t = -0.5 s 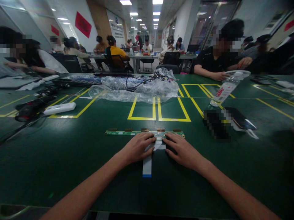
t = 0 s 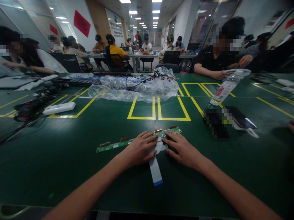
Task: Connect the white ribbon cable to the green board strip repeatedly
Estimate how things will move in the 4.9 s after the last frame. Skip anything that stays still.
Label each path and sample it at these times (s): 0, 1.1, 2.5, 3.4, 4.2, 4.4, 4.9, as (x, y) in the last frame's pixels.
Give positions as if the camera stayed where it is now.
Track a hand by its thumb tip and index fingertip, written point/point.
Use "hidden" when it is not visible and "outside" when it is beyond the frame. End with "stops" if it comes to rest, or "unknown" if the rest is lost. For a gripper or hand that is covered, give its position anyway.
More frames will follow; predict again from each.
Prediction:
long green circuit board strip: (140, 140) (62, 147) (33, 151) stops
white ribbon cable with blue tip: (153, 161) (79, 154) (69, 153) (155, 156) stops
left hand: (156, 152)/(160, 142) (76, 149)/(73, 145) (64, 152)/(69, 145) (154, 149)/(163, 142) stops

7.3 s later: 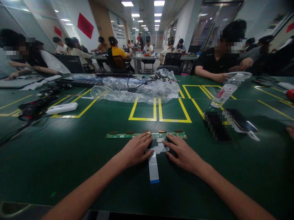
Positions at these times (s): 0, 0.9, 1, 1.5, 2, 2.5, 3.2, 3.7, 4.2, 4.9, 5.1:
long green circuit board strip: (146, 136) (146, 136) (146, 136) (147, 137) (147, 136) (148, 136) (133, 143) (66, 146) (55, 149) (52, 148) (52, 148)
white ribbon cable with blue tip: (153, 160) (152, 159) (152, 159) (152, 158) (153, 159) (152, 158) (145, 165) (82, 152) (76, 149) (94, 151) (127, 154)
left hand: (154, 151)/(154, 138) (154, 154)/(158, 141) (155, 154)/(158, 141) (155, 152)/(158, 141) (155, 153)/(158, 140) (156, 153)/(161, 140) (147, 157)/(152, 143) (80, 145)/(80, 139) (70, 144)/(70, 137) (92, 146)/(94, 139) (123, 150)/(133, 139)

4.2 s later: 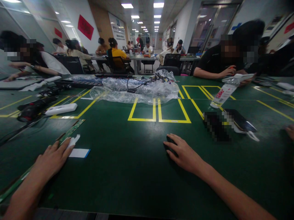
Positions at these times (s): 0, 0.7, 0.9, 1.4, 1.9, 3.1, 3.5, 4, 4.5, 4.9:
long green circuit board strip: (53, 150) (50, 149) (50, 149) (50, 149) (50, 149) (111, 147) (145, 136) stops
white ribbon cable with blue tip: (74, 150) (93, 151) (126, 155) (153, 158) (152, 157) (152, 159) (152, 160) (151, 159) (148, 158) (148, 158)
left hand: (69, 145)/(69, 138) (91, 146)/(93, 139) (122, 150)/(132, 139) (153, 151)/(163, 144) (153, 152)/(161, 144) (129, 154)/(130, 140) (158, 151)/(159, 135) (156, 153)/(159, 142) (154, 154)/(157, 141) (154, 152)/(157, 141)
right hand: (169, 152)/(163, 143) (170, 153)/(164, 143) (170, 152)/(164, 142) (169, 153)/(164, 140) (169, 153)/(163, 141) (169, 156)/(163, 142) (167, 158)/(162, 142) (167, 158)/(161, 141) (167, 156)/(161, 141) (167, 155)/(161, 141)

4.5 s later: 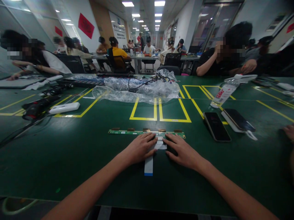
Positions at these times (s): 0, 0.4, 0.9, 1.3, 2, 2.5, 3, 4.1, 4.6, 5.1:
long green circuit board strip: (147, 133) (146, 134) (147, 133) (147, 134) (148, 134) (147, 134) (147, 135) (102, 150) (73, 148) (51, 146)
white ribbon cable with blue tip: (150, 155) (150, 155) (150, 155) (150, 155) (150, 155) (150, 154) (151, 156) (116, 160) (91, 156) (69, 153)
left hand: (156, 151)/(159, 139) (155, 150)/(159, 139) (154, 149)/(158, 140) (155, 152)/(158, 140) (156, 150)/(159, 140) (155, 147)/(158, 139) (155, 147)/(159, 140) (117, 150)/(120, 139) unknown

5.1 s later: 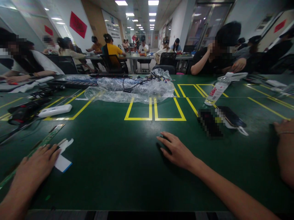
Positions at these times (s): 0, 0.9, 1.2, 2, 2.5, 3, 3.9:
long green circuit board strip: (37, 151) (37, 151) (37, 151) (37, 151) hidden hidden (137, 132)
white ribbon cable with blue tip: (59, 158) (147, 155) (147, 155) (147, 154) (147, 154) (146, 154) (147, 157)
left hand: (58, 153)/(59, 147) (150, 145)/(152, 136) (149, 145)/(152, 136) (101, 144)/(97, 135) unknown

